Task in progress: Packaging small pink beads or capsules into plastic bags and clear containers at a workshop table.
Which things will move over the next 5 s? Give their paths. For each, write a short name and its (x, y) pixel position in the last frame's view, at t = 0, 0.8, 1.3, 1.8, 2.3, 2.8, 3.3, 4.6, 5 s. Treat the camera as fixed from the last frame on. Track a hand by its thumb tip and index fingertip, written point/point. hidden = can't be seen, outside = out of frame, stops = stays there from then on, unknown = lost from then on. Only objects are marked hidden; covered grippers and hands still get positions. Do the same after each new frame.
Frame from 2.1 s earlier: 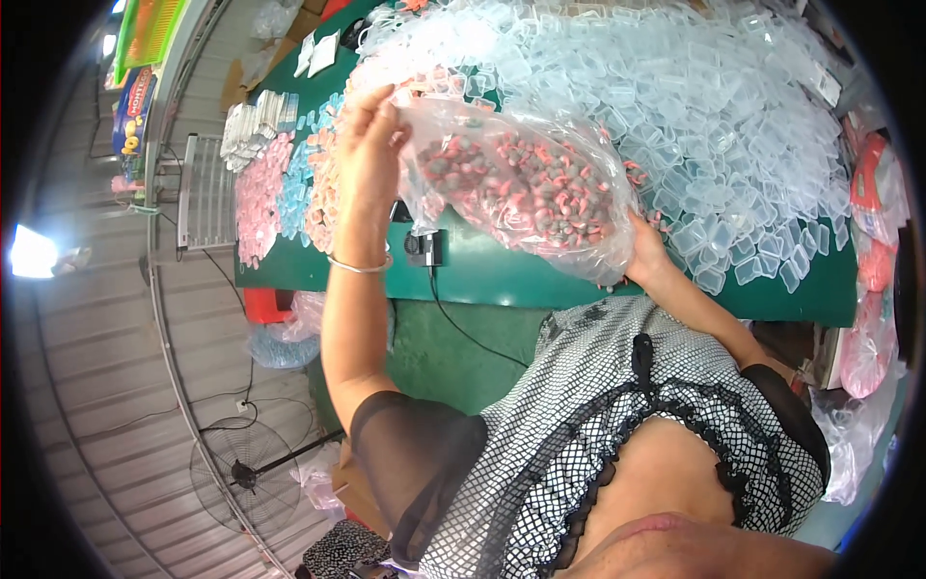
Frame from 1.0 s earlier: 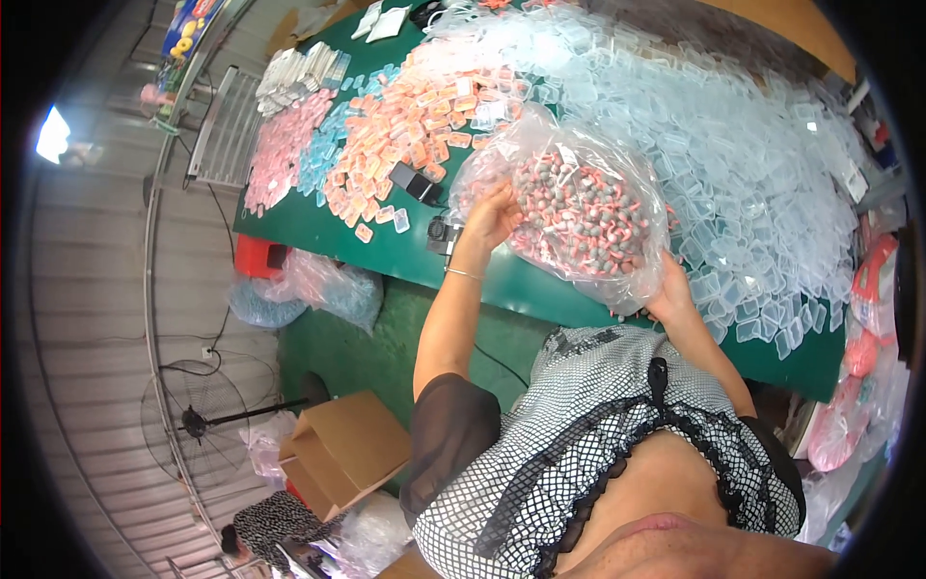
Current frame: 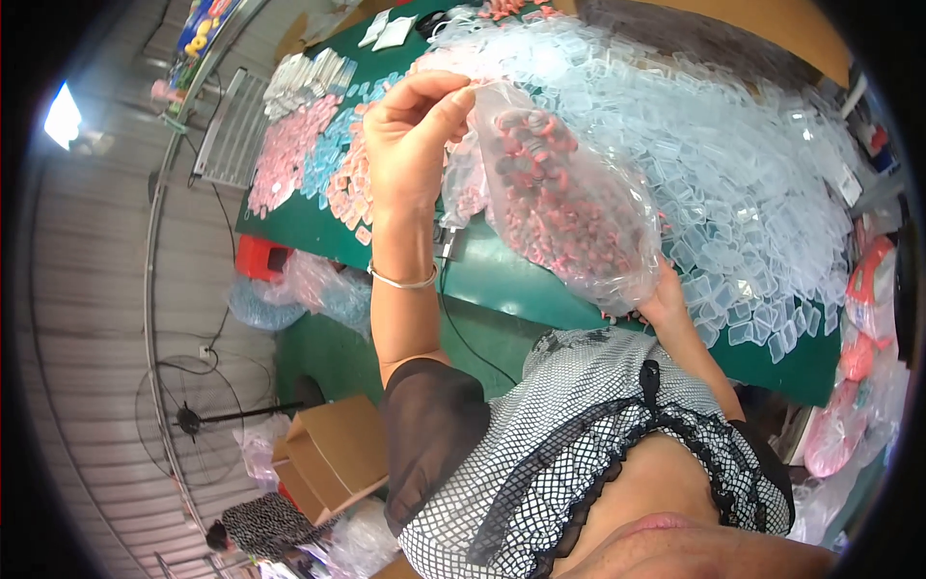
large clear bag of pink and gray pieces: (561, 203) (563, 212) (553, 184) (558, 188) (584, 218) (549, 169) (530, 167) (535, 180) (535, 180)
clear plastic bag for orange clips: hidden hidden hidden hidden hidden outside outside (499, 47) (506, 35)
left hand: (475, 96)/(475, 86) (459, 212)/(447, 203) (412, 67)/(413, 60) (435, 77)/(435, 70) (575, 176)/(545, 131) (481, 124)/(499, 108) (460, 118)/(478, 103) (482, 41)/(452, 43) (466, 22)/(473, 31)
right hand: (653, 248)/(635, 238) (656, 253)/(636, 244) (659, 253)/(643, 244) (658, 255)/(640, 248) (646, 257)/(631, 250) (586, 235)/(593, 210) (581, 228)/(594, 218) (638, 211)/(633, 199) (673, 227)/(667, 215)

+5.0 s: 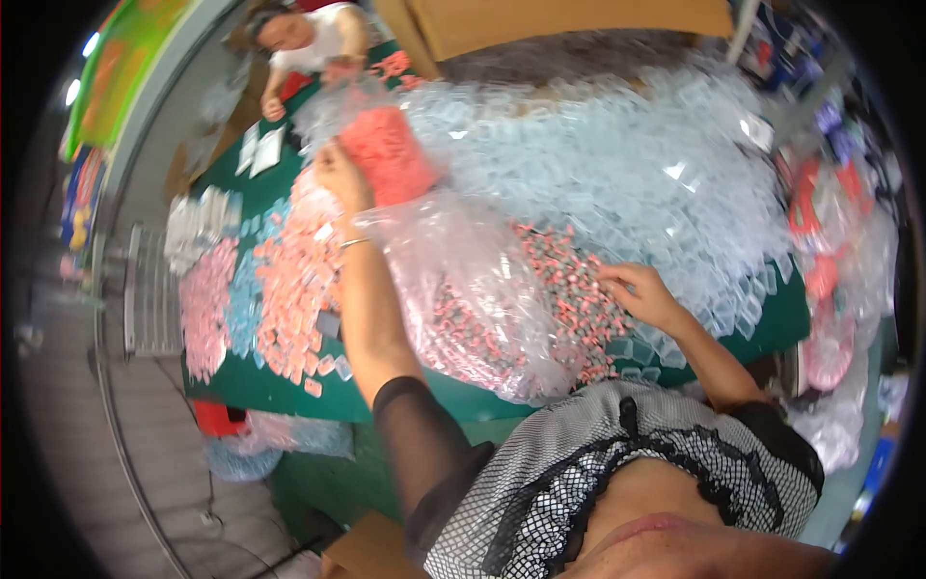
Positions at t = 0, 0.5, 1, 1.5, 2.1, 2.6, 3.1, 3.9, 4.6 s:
clear plastic bag for orange clips: (376, 145) (515, 114) (713, 239) (750, 256) (756, 231) (781, 222) (751, 175) (706, 126) (722, 118)
left hand: (330, 139)/(341, 147) (399, 56)/(403, 50) (654, 178)/(668, 171) (676, 234)/(710, 226) (699, 239)/(734, 225) (734, 230)/(757, 218) (705, 178)/(723, 169) (677, 144)/(699, 136) (705, 151)/(739, 149)
right hand: (611, 283)/(601, 272) (660, 219)/(657, 158) (760, 274)/(749, 236) (792, 246)/(777, 223) (790, 201)/(777, 186) (797, 178)/(783, 166) (756, 129)/(746, 122) (731, 103)/(729, 90) (763, 56)/(766, 64)

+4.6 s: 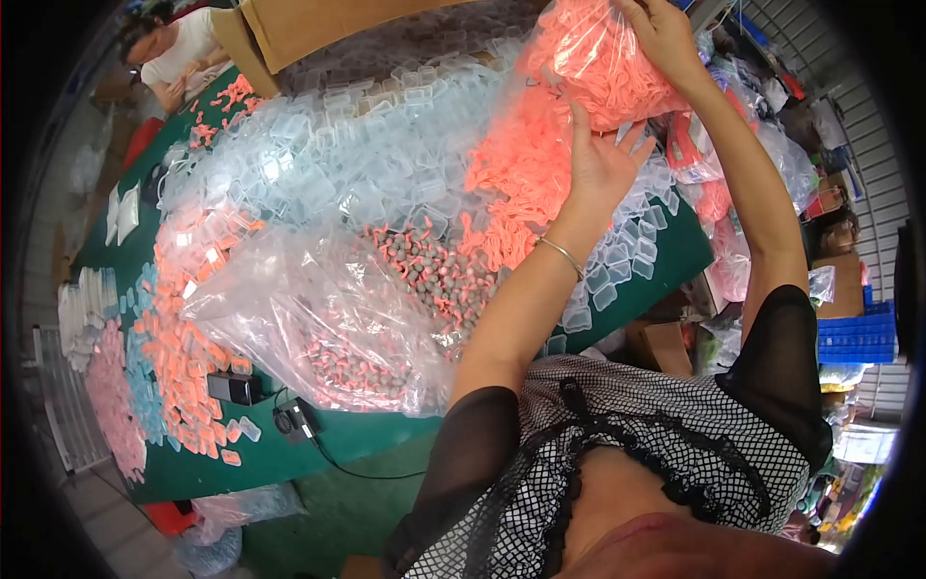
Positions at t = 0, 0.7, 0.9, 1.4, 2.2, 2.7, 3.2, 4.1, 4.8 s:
clear plastic bag for orange clips: (586, 72) (611, 84) (617, 86) (620, 71) (618, 123) (638, 65) (602, 60) (618, 30) outside
left hand: (570, 104)/(609, 97) (615, 178)/(604, 160) (617, 189)/(612, 175) (602, 193)/(595, 176) (592, 191)/(584, 173) (593, 191)/(588, 175) (592, 193)/(590, 179) (604, 196)/(599, 178) (518, 92)/(510, 88)
right hand: outside/(636, 4) outside (658, 7)/(660, 6) (652, 16)/(655, 18) (644, 143)/(648, 130) (684, 47)/(683, 40) (631, 3)/(630, 1) outside outside

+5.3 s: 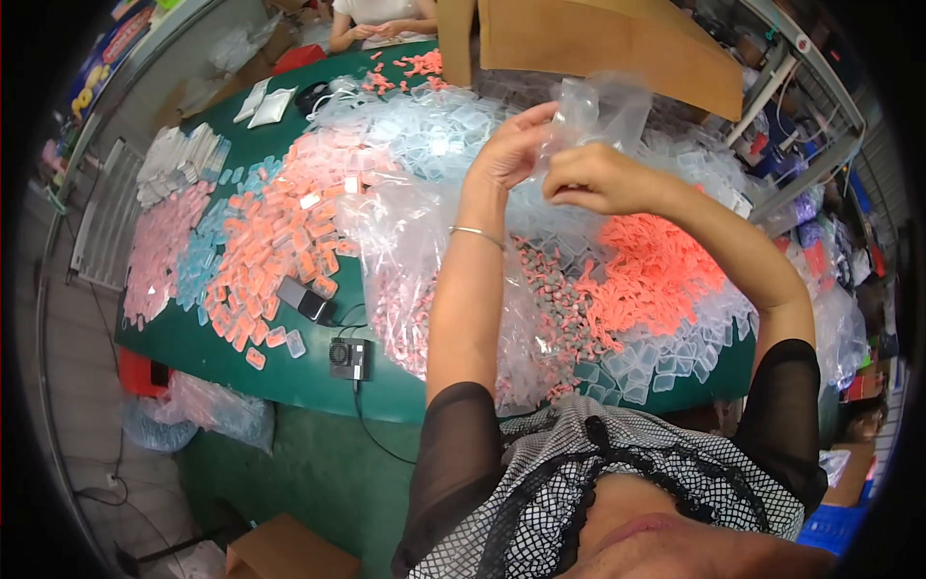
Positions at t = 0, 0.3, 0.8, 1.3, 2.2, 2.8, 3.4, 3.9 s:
clear plastic bag for orange clips: (593, 123) (448, 117) (408, 79) (452, 95) (344, 118) hidden hidden hidden
left hand: (537, 113)/(561, 103) (429, 108)/(428, 106) (391, 76)/(391, 75) (422, 84)/(421, 84) (581, 308)/(592, 302) (572, 432)/(578, 424) (553, 432)/(557, 425) (310, 354)/(300, 353)
right hand: (562, 199)/(557, 193) (505, 205)/(489, 193) (612, 297)/(608, 292) (643, 318)/(640, 313) (643, 369)/(638, 365) (638, 414)/(636, 408) (620, 435)/(619, 430) (615, 431)/(612, 424)

